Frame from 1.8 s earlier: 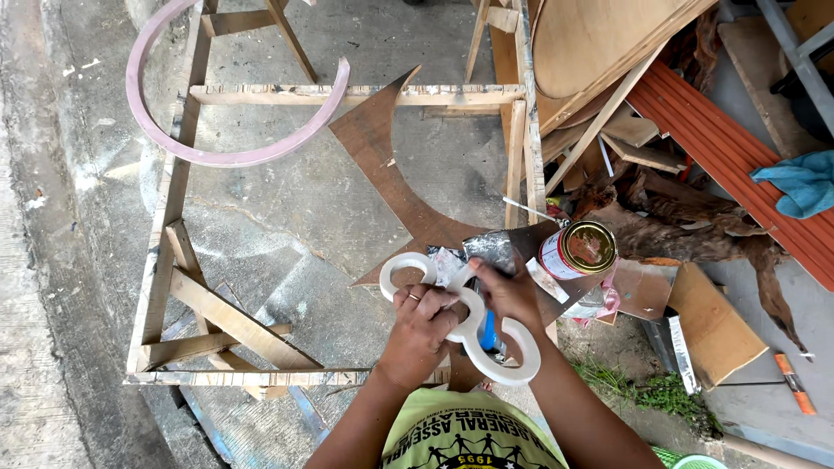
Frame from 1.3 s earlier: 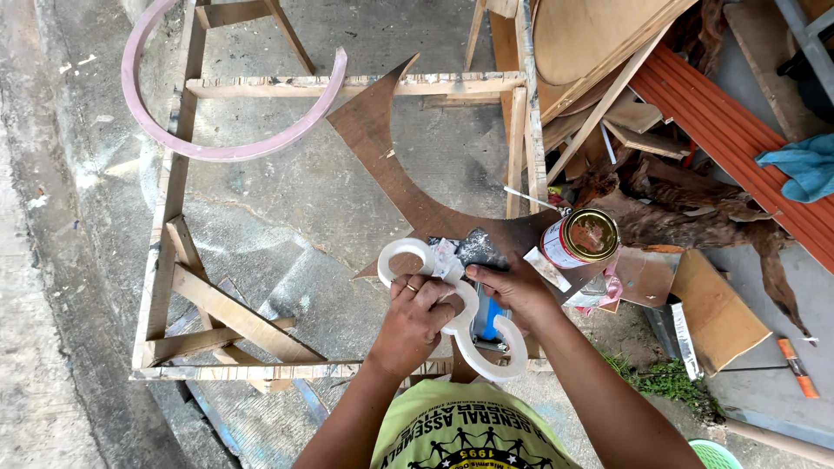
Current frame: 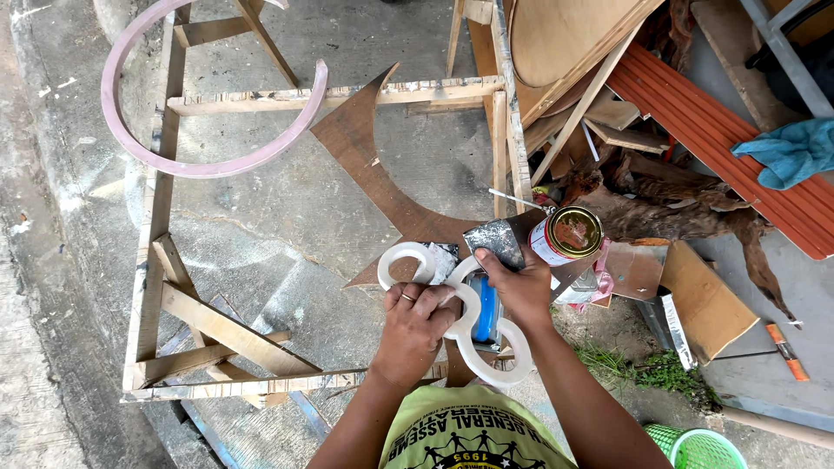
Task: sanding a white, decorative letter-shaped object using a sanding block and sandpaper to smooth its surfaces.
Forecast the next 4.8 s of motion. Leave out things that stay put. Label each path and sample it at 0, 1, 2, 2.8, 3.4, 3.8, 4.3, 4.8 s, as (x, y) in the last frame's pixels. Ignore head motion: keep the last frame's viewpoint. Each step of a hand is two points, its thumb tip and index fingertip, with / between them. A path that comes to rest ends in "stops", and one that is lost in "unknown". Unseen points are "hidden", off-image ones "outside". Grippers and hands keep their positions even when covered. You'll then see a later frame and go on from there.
white curly decorative letter: (459, 309) (437, 300) (443, 289) (448, 291) (437, 292) (429, 288) (437, 290) (424, 286)
dusty dark gray folded sandpaper: (494, 245) (543, 226) (477, 270) (474, 273) (466, 271) (465, 259) (468, 267) (463, 238)
left hand: (447, 308)/(447, 322) (420, 305)/(423, 310) (443, 314)/(447, 307) (444, 316)/(453, 300) (434, 315)/(439, 298) (429, 314)/(428, 311) stops
right hand: (479, 251)/(492, 260) (542, 234)/(543, 238) (466, 267)/(486, 273) (470, 271)/(476, 273) (452, 269)/(470, 260) (450, 263)/(473, 262) (454, 269)/(470, 271) (466, 237)/(491, 243)

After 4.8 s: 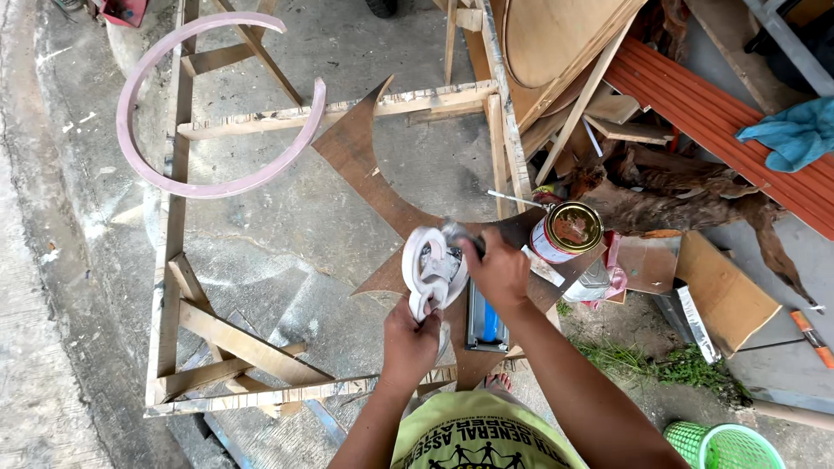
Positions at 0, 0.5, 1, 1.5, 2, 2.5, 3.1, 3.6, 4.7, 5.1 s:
white curly decorative letter: (426, 289) (416, 291) (434, 286) (440, 288) (435, 281) (406, 292) (425, 287) stops
dusty dark gray folded sandpaper: (463, 240) (451, 268) (465, 267) (467, 261) (464, 266) (500, 215) (456, 270) (461, 273) (466, 263) (458, 274)
left hand: (431, 316)/(428, 310) (425, 316)/(420, 315) (435, 313)/(435, 301) (436, 309)/(435, 300) (431, 307)/(434, 299) (416, 312)/(408, 309) (429, 316)/(420, 321) (430, 319)/(430, 319) (430, 311)/(425, 310) (429, 311)/(429, 308)
right hand: (465, 239)/(490, 243) (448, 280)/(467, 271) (456, 268)/(467, 264) (456, 271)/(469, 262) (457, 270)/(473, 263) (493, 227)/(516, 230) (446, 284)/(457, 274) (453, 284)/(465, 280) stops

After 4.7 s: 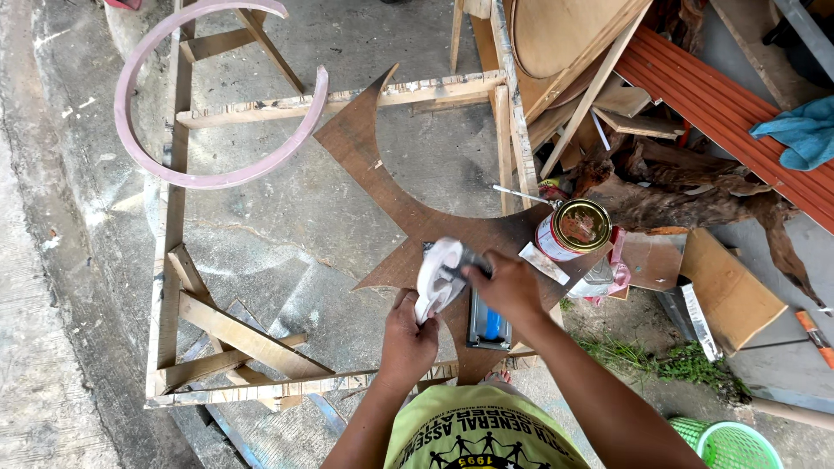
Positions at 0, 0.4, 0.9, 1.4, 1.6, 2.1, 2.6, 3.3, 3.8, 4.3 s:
white curly decorative letter: (434, 285) (435, 288) (442, 286) (438, 283) (447, 287) (442, 282) (441, 279) (446, 279) (447, 276) (444, 269)
dusty dark gray folded sandpaper: (472, 262) (463, 272) (467, 268) (480, 248) (472, 254) (475, 261) (473, 262) (484, 257) (483, 252) (479, 245)
left hand: (434, 312)/(428, 310) (432, 312)/(433, 308) (443, 310)/(437, 312) (440, 304)/(439, 302) (448, 310)/(440, 312) (448, 306)/(438, 309) (439, 307)/(441, 301) (445, 309)/(447, 300) (446, 309)/(449, 297) (449, 304)/(449, 287)
right hand: (461, 279)/(473, 278) (454, 278)/(468, 281) (458, 277)/(469, 267) (464, 262)/(472, 257) (461, 270)/(467, 255) (469, 271)/(473, 247) (465, 270)/(476, 236) (479, 259)/(482, 243) (475, 253)/(490, 250) (476, 253)/(489, 249)

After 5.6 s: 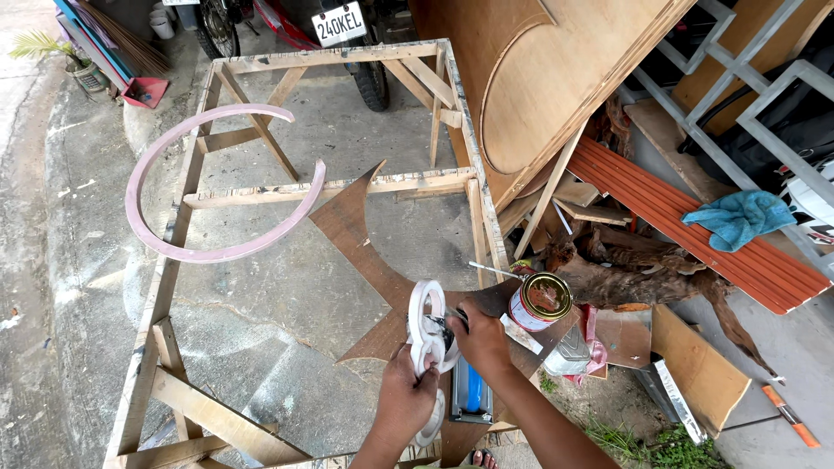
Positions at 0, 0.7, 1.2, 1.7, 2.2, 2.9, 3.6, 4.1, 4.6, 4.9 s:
white curly decorative letter: (427, 349) (417, 351) (425, 351) (452, 347) (415, 353) (379, 369) (374, 374) (384, 366) (395, 369) (394, 375)
dusty dark gray folded sandpaper: (452, 319) (444, 326) (455, 322) (475, 326) (504, 279) (472, 320) (470, 300) (435, 340) (413, 343) (401, 352)
left hand: (430, 367)/(429, 353) (420, 372)/(417, 366) (427, 374)/(427, 360) (451, 373)/(455, 360) (426, 374)/(421, 362) (380, 367)/(371, 355) (370, 358)/(387, 349) (357, 350)/(392, 352) (377, 353)/(414, 347) (384, 356)/(407, 348)
right hand: (450, 321)/(458, 313) (448, 330)/(453, 328) (452, 325)/(462, 329) (475, 331)/(487, 328) (499, 292)/(517, 283) (473, 346)/(468, 342) (465, 313)/(470, 312) (438, 349)/(444, 338) (405, 375)/(412, 336) (416, 378)/(397, 349)

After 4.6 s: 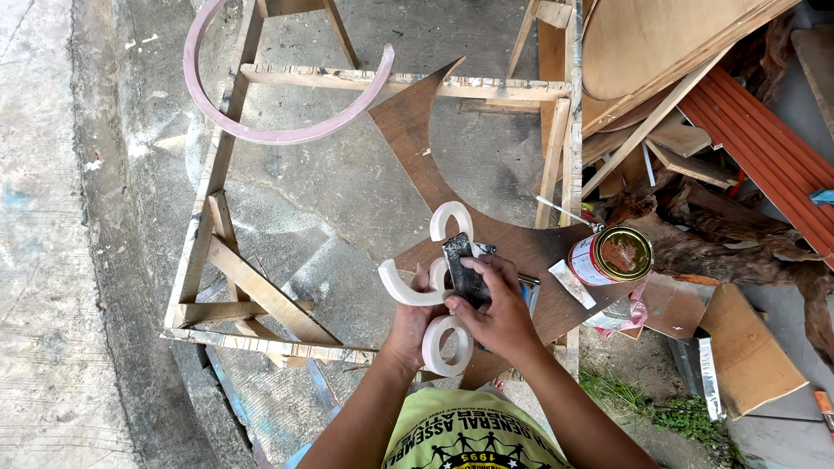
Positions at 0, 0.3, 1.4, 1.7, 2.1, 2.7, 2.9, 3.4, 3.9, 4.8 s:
white curly decorative letter: (439, 289) (437, 295) (437, 310) (457, 320) (461, 317) (464, 314) (466, 313) (463, 317) (452, 308) (450, 307)
dusty dark gray folded sandpaper: (465, 268) (452, 276) (471, 274) (470, 271) (462, 273) (450, 287) (455, 274) (457, 263) (441, 274) (443, 250)
left hand: (424, 270)/(463, 271) (431, 274)/(456, 271) (443, 286)/(453, 301) (449, 284)/(463, 304) (446, 276)/(459, 302) (452, 294)/(465, 310) (447, 284)/(459, 308) (445, 277)/(459, 300) (432, 286)/(449, 298) (423, 272)/(441, 285)
right hand: (451, 299)/(466, 261) (462, 305)/(449, 272) (461, 306)/(496, 257) (458, 299)/(486, 268) (456, 310)/(480, 274) (462, 312)/(471, 302) (462, 300)/(467, 289) (460, 292)/(460, 281) (441, 292)/(443, 289) (436, 266)/(439, 265)

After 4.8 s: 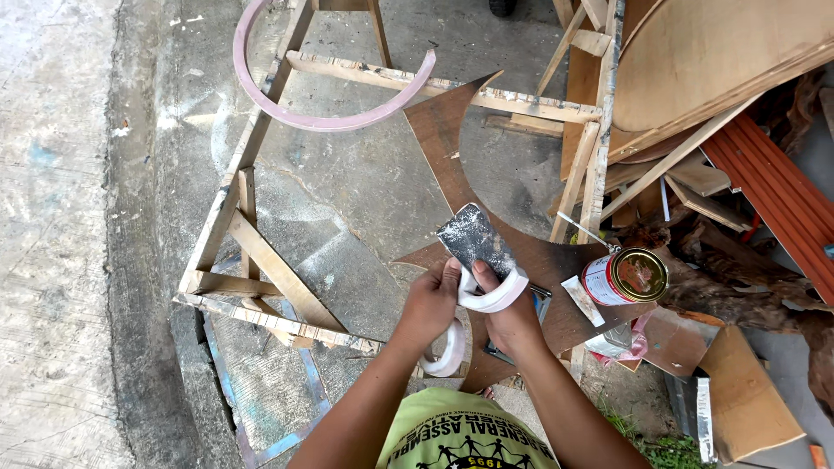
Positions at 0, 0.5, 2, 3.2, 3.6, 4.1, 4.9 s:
white curly decorative letter: (472, 301) (470, 292) (469, 290) (465, 285) (477, 289) (467, 282) (471, 280)
left hand: (450, 264)/(465, 279) (448, 271)/(462, 290) (445, 256)/(465, 279) (454, 259)/(469, 249) (457, 261)/(471, 245) (451, 253)/(465, 236) (454, 257)/(467, 237)
right hand: (467, 258)/(469, 257) (466, 273)/(470, 270) (472, 268)/(472, 263) (477, 272)/(481, 262) (481, 271)/(481, 268) (475, 264)/(479, 258) (470, 257)/(474, 257)

